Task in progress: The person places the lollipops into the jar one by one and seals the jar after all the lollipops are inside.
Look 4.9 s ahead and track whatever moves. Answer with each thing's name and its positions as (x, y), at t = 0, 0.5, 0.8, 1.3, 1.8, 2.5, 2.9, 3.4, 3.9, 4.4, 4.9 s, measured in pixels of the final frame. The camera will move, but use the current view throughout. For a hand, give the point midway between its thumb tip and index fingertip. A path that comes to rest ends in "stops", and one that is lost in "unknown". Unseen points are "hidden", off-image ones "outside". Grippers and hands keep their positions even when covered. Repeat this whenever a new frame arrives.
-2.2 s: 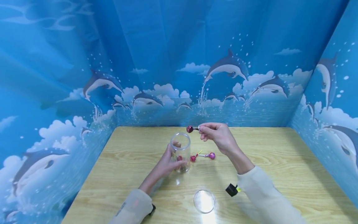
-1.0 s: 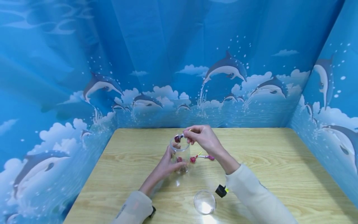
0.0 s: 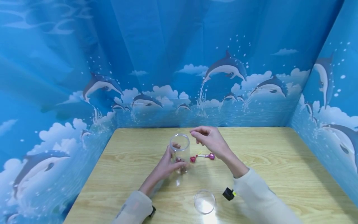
pink lollipop with white stick: (210, 156) (210, 156) (210, 156) (210, 155) (212, 155) (209, 151) (207, 151) (207, 150) (213, 147) (214, 135) (206, 128)
right hand: (191, 133) (207, 145) (210, 155) (209, 161) (212, 157) (211, 156) (206, 157) (209, 157) (215, 152) (219, 139) (214, 132)

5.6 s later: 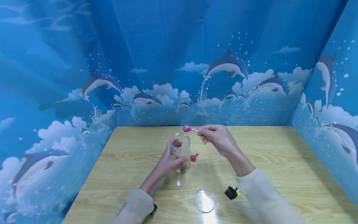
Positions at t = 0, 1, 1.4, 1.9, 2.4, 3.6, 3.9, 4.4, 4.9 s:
pink lollipop with white stick: (188, 129) (178, 139) (179, 142) hidden hidden hidden hidden hidden hidden
red lollipop with yellow stick: (194, 157) (194, 157) (194, 157) (194, 157) (194, 157) (194, 157) (194, 158) (193, 154) (199, 152)
right hand: (197, 131) (182, 133) (179, 135) (184, 131) (200, 136) (200, 152) (199, 153) (200, 154) (205, 148)

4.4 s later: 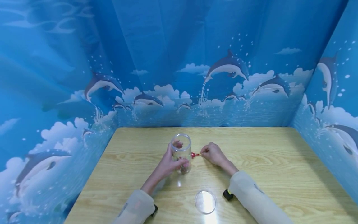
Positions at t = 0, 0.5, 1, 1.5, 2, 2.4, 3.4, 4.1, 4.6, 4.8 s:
red lollipop with yellow stick: (194, 155) (200, 153) (202, 145) (201, 132) (197, 127) (187, 132) (180, 141) (182, 158) hidden hidden
right hand: (201, 155) (206, 149) (211, 143) (211, 129) (207, 124) (197, 127) (183, 133) (180, 136) (196, 142) (202, 159)

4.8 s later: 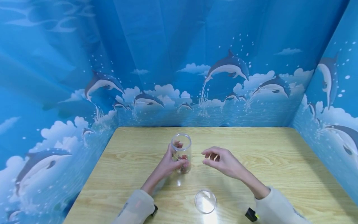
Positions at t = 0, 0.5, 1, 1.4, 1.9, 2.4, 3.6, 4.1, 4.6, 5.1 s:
clear round plastic jar lid: (205, 202) (205, 202) (205, 202) (206, 201) (207, 193) (210, 158) (201, 140) (195, 134) (187, 135) (182, 138)
right hand: (202, 159) (208, 189) (207, 197) (205, 201) (208, 191) (210, 158) (201, 140) (192, 134) (185, 135) (179, 138)

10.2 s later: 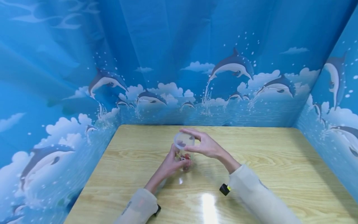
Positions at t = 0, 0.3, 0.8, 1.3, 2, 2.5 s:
right hand: (182, 139) (182, 139) (182, 141) (189, 135) (184, 139) (184, 139)

